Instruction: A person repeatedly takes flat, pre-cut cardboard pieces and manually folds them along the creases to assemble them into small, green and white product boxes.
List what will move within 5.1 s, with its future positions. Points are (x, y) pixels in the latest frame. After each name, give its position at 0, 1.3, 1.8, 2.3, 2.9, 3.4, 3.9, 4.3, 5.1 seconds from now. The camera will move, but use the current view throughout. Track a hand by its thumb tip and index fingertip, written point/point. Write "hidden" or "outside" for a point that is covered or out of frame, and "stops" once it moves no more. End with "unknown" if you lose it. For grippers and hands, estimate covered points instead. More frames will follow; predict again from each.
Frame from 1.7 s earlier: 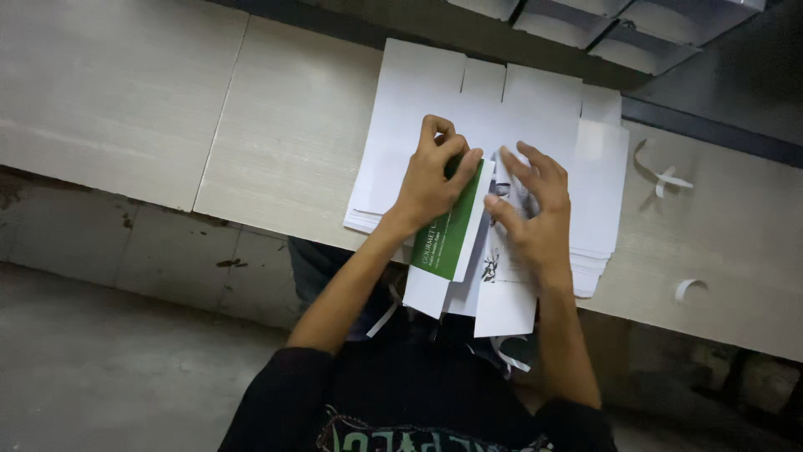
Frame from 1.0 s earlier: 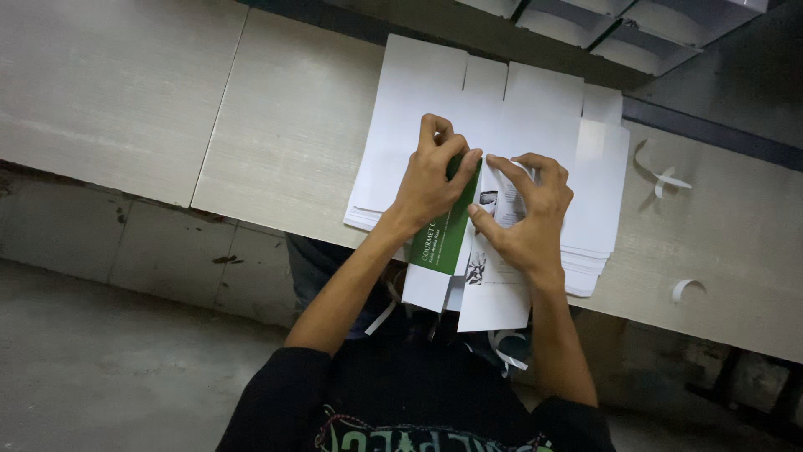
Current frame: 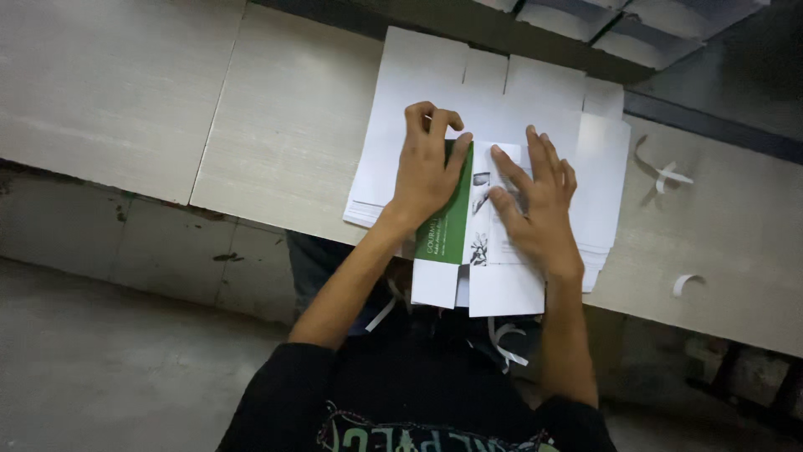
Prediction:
green and white cardboard box: (478, 226) (479, 222) (494, 242) (501, 261) (453, 257) (599, 202) (549, 210) (562, 193) (535, 210)
left hand: (468, 141)/(458, 133) (455, 185)/(460, 140) (494, 193)/(466, 174) (521, 245)/(517, 164) (416, 152)/(418, 129) (520, 293)/(509, 171) (493, 248)/(513, 192) (527, 221)/(528, 162) (500, 258)/(487, 234)
right hand: (495, 196)/(493, 159) (464, 334)/(450, 299) (520, 255)/(552, 205) (497, 273)/(546, 206) (545, 260)/(589, 220) (564, 264)/(609, 241) (534, 244)/(574, 238) (534, 245)/(590, 221) (573, 284)/(559, 239)

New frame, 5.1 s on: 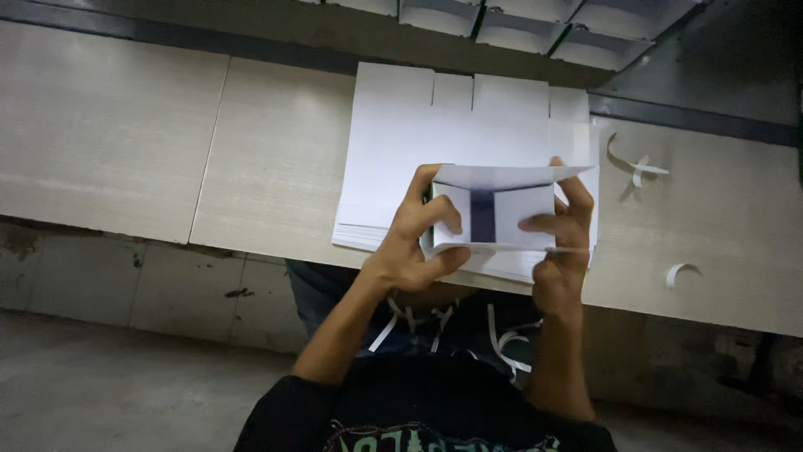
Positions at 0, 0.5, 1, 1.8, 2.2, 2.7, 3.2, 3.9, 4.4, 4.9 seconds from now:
green and white cardboard box: (498, 211) (496, 208) (493, 206) (467, 203) (465, 202) (461, 195) (448, 187) (470, 217) (512, 226) (509, 229)
left hand: (470, 260)/(457, 239) (463, 251)/(463, 236) (470, 262)/(467, 234) (478, 240)/(489, 218) (471, 236)/(491, 219) (454, 229)/(490, 215) (476, 220)/(491, 220) (468, 264)/(480, 233) (478, 294)/(477, 226) (461, 222)/(466, 192)
right hand: (539, 277)/(527, 237) (532, 229)/(532, 224) (498, 263)/(501, 232) (487, 248)/(496, 236) (490, 249)/(496, 241) (502, 244)/(497, 237) (501, 240)/(499, 245) (655, 216)/(657, 216) (562, 255)/(582, 199) (548, 241)/(570, 205)

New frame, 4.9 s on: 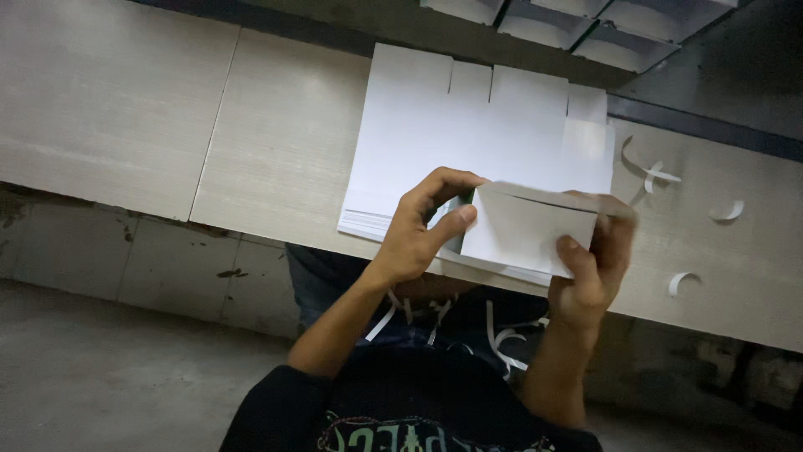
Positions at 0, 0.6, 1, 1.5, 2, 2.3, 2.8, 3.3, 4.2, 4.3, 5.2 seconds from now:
green and white cardboard box: (524, 229) (517, 227) (517, 228) (516, 227) (523, 226) (525, 217) (693, 150) hidden hidden hidden hidden
green and white cardboard box blank: (483, 148) (483, 148) (483, 148) (483, 148) (483, 148) (483, 148) (485, 152) (482, 163) (483, 169) (483, 169) (479, 161)
left hand: (478, 219)/(485, 188) (474, 210)/(490, 182) (468, 216)/(494, 181) (493, 274)/(518, 229) (509, 261)/(528, 249) (506, 254)/(523, 240) (503, 243)/(509, 178) (469, 254)/(493, 216) (472, 243)/(471, 236) (461, 243)/(460, 236) (430, 219)/(438, 169)
right hand: (563, 243)/(587, 209) (513, 275)/(529, 245) (519, 278)/(519, 245) (517, 277)/(513, 240) (535, 273)/(552, 260) (575, 279)/(590, 271) (672, 240)/(705, 223) outside (515, 248)/(521, 236) (513, 249)/(521, 240) (508, 224)/(506, 185)

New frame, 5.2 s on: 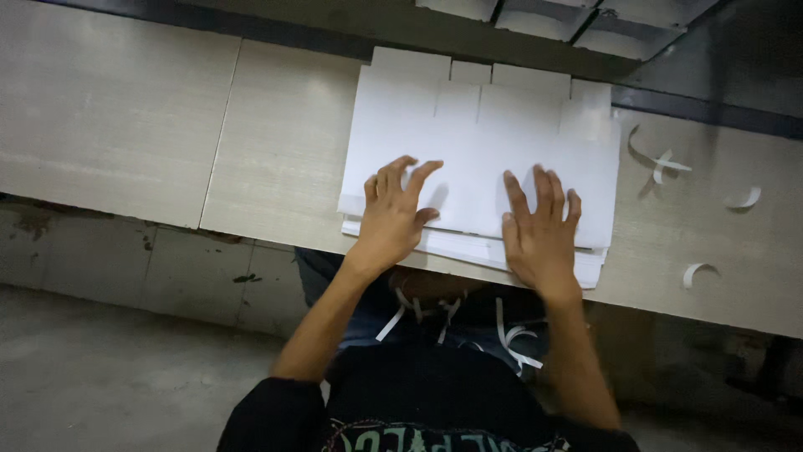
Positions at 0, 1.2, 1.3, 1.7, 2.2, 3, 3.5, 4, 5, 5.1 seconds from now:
green and white cardboard box blank: (479, 159) (480, 153) (480, 150) (492, 172) (453, 161) (466, 141) (435, 147) (488, 151) (395, 152) (395, 150)
left hand: (433, 219)/(438, 170) (473, 236)/(473, 229) (472, 225)/(466, 219) (476, 245)/(472, 241) (466, 240)/(479, 209) (464, 236)/(483, 208) (430, 215)/(428, 209) (482, 231)/(485, 177) (408, 242)/(396, 215) (390, 240)/(398, 190)
right hand: (511, 221)/(508, 182) (545, 239)/(605, 195) (568, 268)/(608, 253) (554, 251)/(570, 237) (506, 236)/(519, 187) (469, 226)/(519, 158) (448, 231)/(464, 164) (502, 234)/(524, 213) (398, 240)/(419, 167) (407, 238)/(416, 167)

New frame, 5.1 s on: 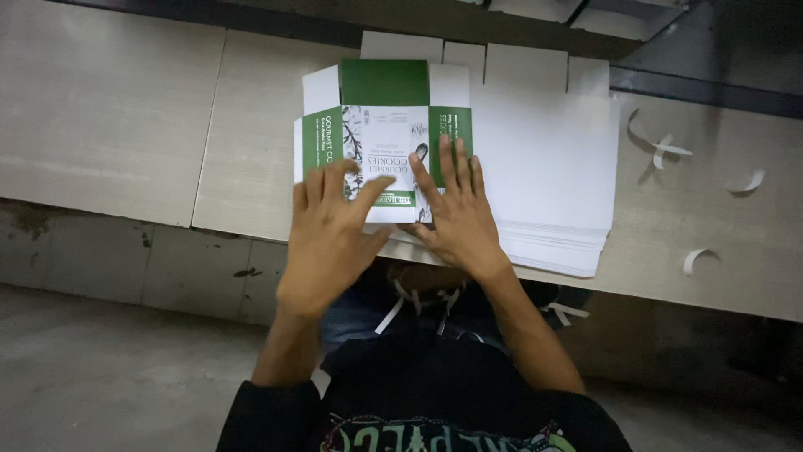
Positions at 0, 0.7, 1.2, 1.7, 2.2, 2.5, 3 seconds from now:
green and white cardboard box blank: (386, 144) (363, 117) (403, 132) (348, 108) (344, 110) (355, 110) (363, 107)
left hand: (384, 237)/(390, 186) (368, 182)/(301, 148) (458, 236)/(461, 213) (442, 226)/(451, 209) (436, 225)/(447, 208) (435, 222)/(456, 205) (430, 212)/(444, 206)
right hand: (402, 233)/(409, 161) (393, 285)/(420, 244) (478, 236)/(500, 233) (492, 236)/(515, 242) (489, 239)/(495, 235) (485, 247)/(491, 243) (494, 239)/(489, 231)

